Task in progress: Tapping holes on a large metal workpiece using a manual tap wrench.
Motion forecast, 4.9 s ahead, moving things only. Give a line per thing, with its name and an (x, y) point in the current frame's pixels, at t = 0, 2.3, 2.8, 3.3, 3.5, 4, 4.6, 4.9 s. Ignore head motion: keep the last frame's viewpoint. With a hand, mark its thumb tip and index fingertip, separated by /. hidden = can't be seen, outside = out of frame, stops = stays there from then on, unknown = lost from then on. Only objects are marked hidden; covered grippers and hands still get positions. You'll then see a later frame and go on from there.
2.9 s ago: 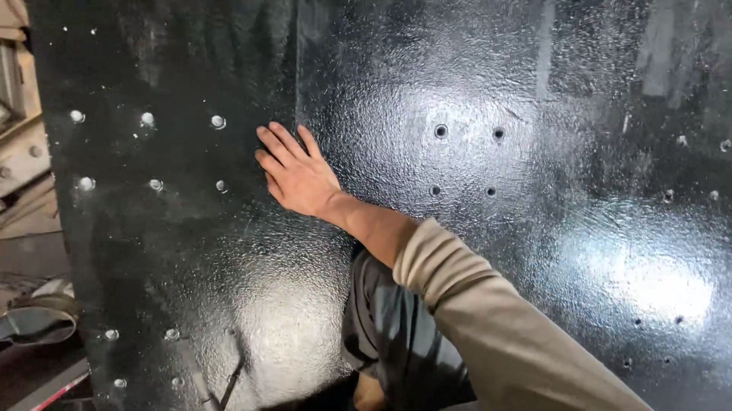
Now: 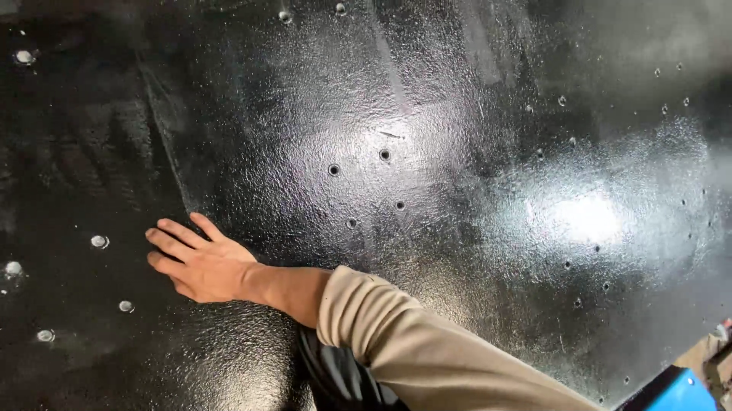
steel tap wrench with tap: hidden (296, 275) (269, 284) (280, 286) (287, 281) (292, 275) (299, 268) (287, 283)

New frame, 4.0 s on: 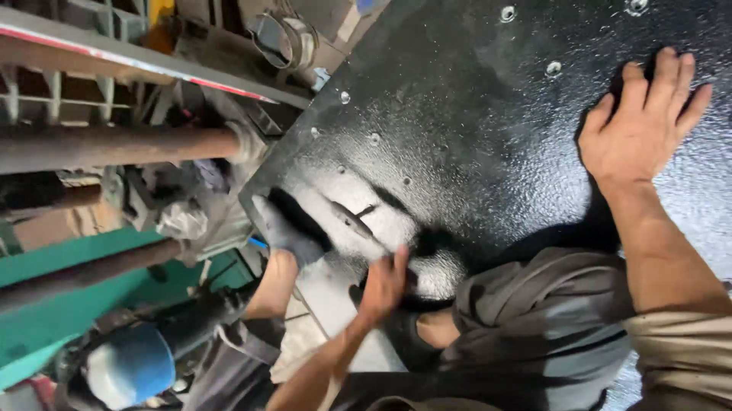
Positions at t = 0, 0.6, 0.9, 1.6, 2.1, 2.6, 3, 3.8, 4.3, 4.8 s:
steel tap wrench with tap: (352, 220) (365, 217) (352, 223) (351, 221) (343, 220) (360, 216) (347, 217) (347, 210) (355, 213) (337, 171)
left hand: (398, 256)/(393, 249) (338, 218)/(331, 228) (403, 211)/(399, 204) (404, 228)/(402, 227) (355, 225)/(344, 211) (397, 219)/(384, 188) (354, 206)/(357, 214) (365, 234)/(365, 227) (367, 220)/(361, 224) (338, 149)/(342, 165)
right hand: (615, 113)/(633, 82) (617, 100)/(647, 65) (614, 104)/(644, 67) (617, 109)/(646, 72) (615, 107)/(644, 71) (617, 107)/(646, 71) (616, 107)/(646, 70) (612, 106)/(640, 69) (613, 106)/(651, 64) outside

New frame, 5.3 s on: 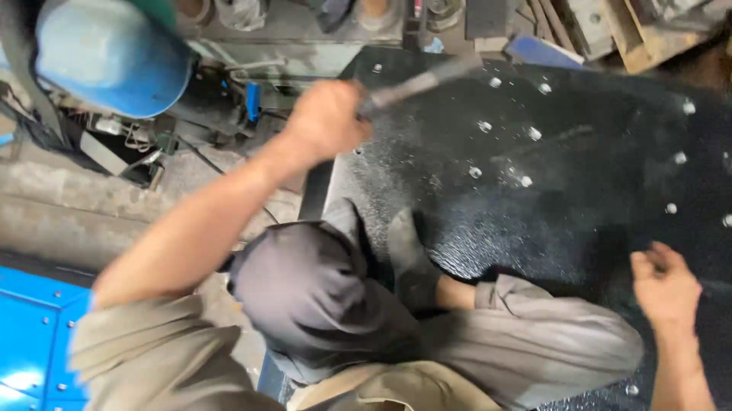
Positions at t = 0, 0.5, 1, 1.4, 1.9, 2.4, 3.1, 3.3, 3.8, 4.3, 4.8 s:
steel tap wrench with tap: (359, 112) (310, 180) (268, 97) (307, 88) (309, 92) (304, 92) (297, 96) (300, 95) (304, 95) (308, 83) (289, 86)
left hand: (368, 124)/(360, 106) (318, 186)/(314, 166) (167, 121)/(131, 100) (273, 243)/(270, 234) (282, 210)/(284, 211) (324, 158)/(328, 156) (360, 123)/(371, 129) (352, 128)/(363, 132) (288, 151)/(302, 156) (293, 150)/(299, 152) (296, 171)/(296, 165)
right hand: (637, 256)/(656, 247) (323, 194)/(311, 143) (314, 122)/(326, 107) (303, 103)/(312, 94) (315, 94)/(305, 96) (295, 100)/(305, 92) (269, 87)/(245, 81) (284, 93)/(282, 96) (309, 98)/(311, 91) (292, 97)/(310, 85) (288, 89)/(280, 90)

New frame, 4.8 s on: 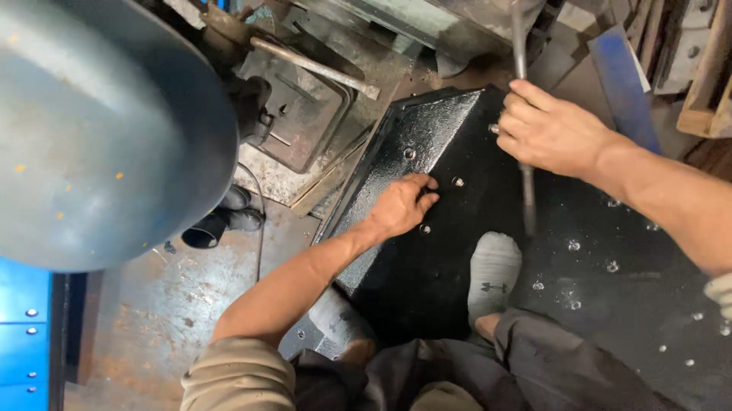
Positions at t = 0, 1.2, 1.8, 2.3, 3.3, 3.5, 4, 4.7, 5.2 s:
left hand: (433, 198)/(432, 186) (410, 205)/(405, 196) (408, 214)/(397, 196) (405, 211)/(392, 195) (402, 218)/(391, 200) (403, 216)/(390, 198) (403, 215)/(392, 197) (407, 217)/(394, 199) (522, 223)/(518, 214)
right hand: (520, 138)/(505, 125) (541, 71)/(558, 61) (493, 243)/(481, 206) (486, 68)/(487, 57) (477, 82)/(480, 73) (604, 89)/(606, 95) (503, 243)/(486, 215) (512, 46)/(521, 33) (523, 20)/(527, 14)

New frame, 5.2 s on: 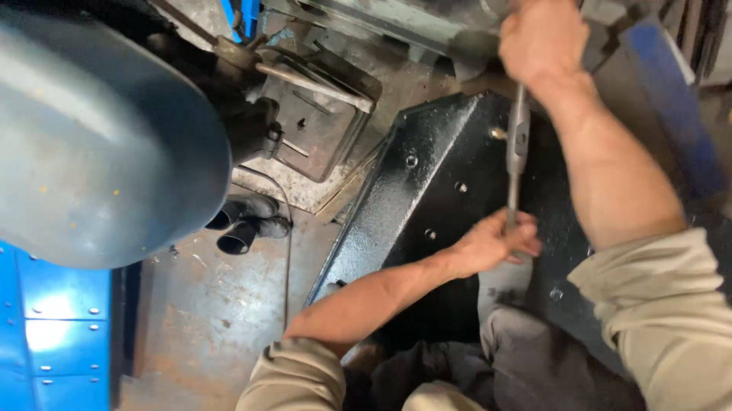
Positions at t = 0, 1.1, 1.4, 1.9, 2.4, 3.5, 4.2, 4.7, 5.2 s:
steel tap wrench with tap: (518, 137) (521, 135) (519, 137) (507, 144) (511, 137) (506, 141) (529, 152) (528, 134) (521, 135)
left hand: (524, 229)/(524, 220) (550, 245)/(544, 239) (464, 230)/(491, 212) (605, 40)/(555, 25) (627, 175)/(615, 167) (540, 279)/(521, 269) (555, 240)/(528, 199) (514, 202)/(495, 165) (518, 154)/(530, 117)
right hand: (511, 25)/(516, 20) (505, 114)/(500, 85) (533, 96)/(549, 93) (476, 204)/(469, 200) (467, 116)/(441, 107) (387, 148)/(409, 144) (491, 94)/(486, 73) (540, 128)/(546, 122) (532, 177)/(552, 158)

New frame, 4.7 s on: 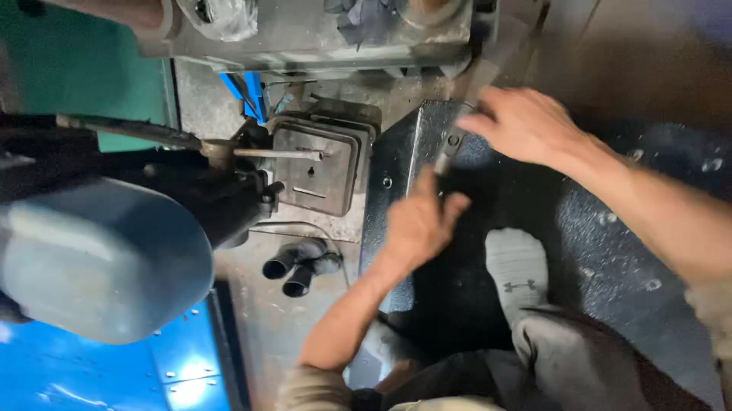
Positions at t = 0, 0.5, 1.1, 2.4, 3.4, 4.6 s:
steel tap wrench with tap: (454, 139) (455, 140) (446, 140) (454, 148) (501, 113) (441, 204)
left hand: (461, 206)/(437, 176) (422, 172)/(411, 142) (411, 173)/(403, 140) (343, 237)/(337, 217) (371, 304)/(368, 291) (373, 294)/(368, 283)
right hand: (460, 131)/(473, 119) (478, 174)/(495, 148) (475, 197)/(463, 184) (454, 155)/(453, 157) (444, 102)/(441, 97) (437, 208)/(441, 200)

